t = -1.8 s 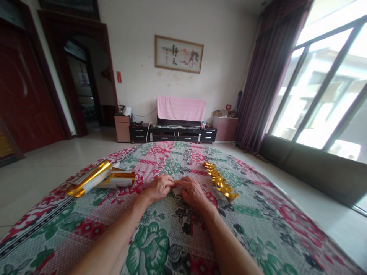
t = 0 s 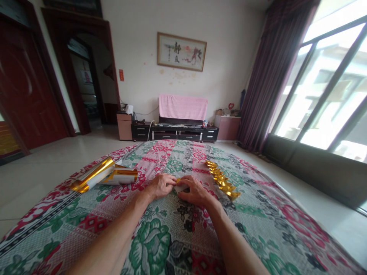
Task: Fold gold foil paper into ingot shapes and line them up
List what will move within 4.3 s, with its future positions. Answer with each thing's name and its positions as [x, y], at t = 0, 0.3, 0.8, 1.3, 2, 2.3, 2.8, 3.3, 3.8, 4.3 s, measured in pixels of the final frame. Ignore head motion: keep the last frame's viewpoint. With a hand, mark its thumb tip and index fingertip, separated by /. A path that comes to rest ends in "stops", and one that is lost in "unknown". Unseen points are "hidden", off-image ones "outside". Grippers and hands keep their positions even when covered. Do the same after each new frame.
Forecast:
right hand: [180, 194]/[176, 185] [181, 191]/[176, 184] [181, 192]/[178, 184] [181, 188]/[177, 187] stops

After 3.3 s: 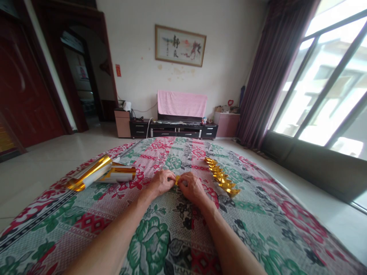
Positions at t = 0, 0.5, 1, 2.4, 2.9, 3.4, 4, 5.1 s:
left hand: [173, 180]/[177, 183] [173, 181]/[177, 182] [176, 181]/[176, 183] [175, 181]/[177, 182] [176, 182]/[180, 180] [177, 182]/[181, 183] [175, 183]/[181, 176] [180, 196]/[183, 189]

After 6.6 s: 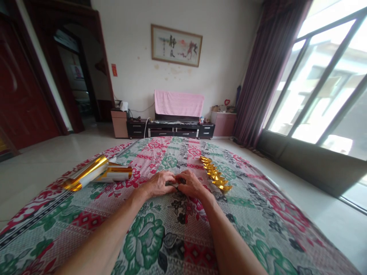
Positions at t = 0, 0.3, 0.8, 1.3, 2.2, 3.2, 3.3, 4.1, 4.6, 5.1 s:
left hand: [175, 189]/[178, 186] [175, 185]/[178, 187] [173, 184]/[176, 187] [174, 185]/[176, 188] [173, 181]/[172, 185] stops
right hand: [180, 186]/[175, 182] [183, 182]/[176, 183] [180, 182]/[175, 181] [180, 180]/[176, 181] [181, 180]/[176, 181] [181, 181]/[176, 181] [181, 180]/[177, 181] [180, 182]/[177, 183] [179, 182]/[176, 182] [185, 181]/[177, 184]

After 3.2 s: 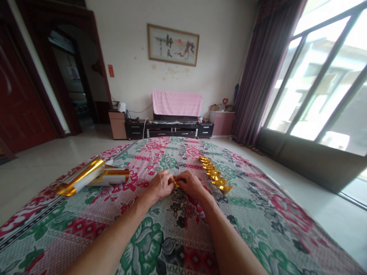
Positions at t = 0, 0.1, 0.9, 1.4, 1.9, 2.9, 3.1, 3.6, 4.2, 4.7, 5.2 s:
left hand: [172, 183]/[172, 185] [172, 184]/[172, 184] [173, 184]/[173, 185] [172, 183]/[173, 185] [171, 183]/[174, 185] [173, 185]/[172, 188] [173, 185]/[172, 187] [173, 184]/[172, 187] [172, 184]/[172, 187] [173, 184]/[175, 178] [169, 185]/[175, 179]

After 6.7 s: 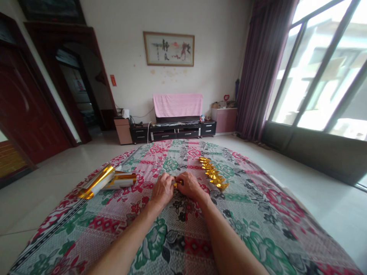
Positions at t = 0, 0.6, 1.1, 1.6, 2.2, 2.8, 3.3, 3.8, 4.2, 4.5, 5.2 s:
left hand: [170, 184]/[174, 181] [177, 188]/[177, 189] [167, 185]/[172, 185] [166, 182]/[172, 182] [168, 182]/[173, 183] [169, 184]/[174, 185] stops

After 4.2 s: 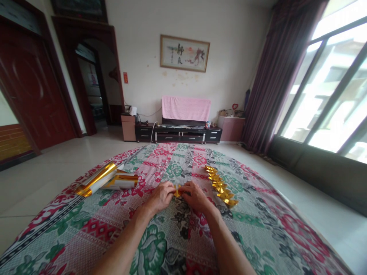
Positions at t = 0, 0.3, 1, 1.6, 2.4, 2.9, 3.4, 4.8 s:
left hand: [172, 193]/[178, 195] [174, 191]/[178, 194] [174, 191]/[176, 195] [173, 192]/[176, 194] [173, 189]/[178, 187] [173, 186]/[176, 184] [173, 185]/[176, 185] [174, 189]/[177, 189]

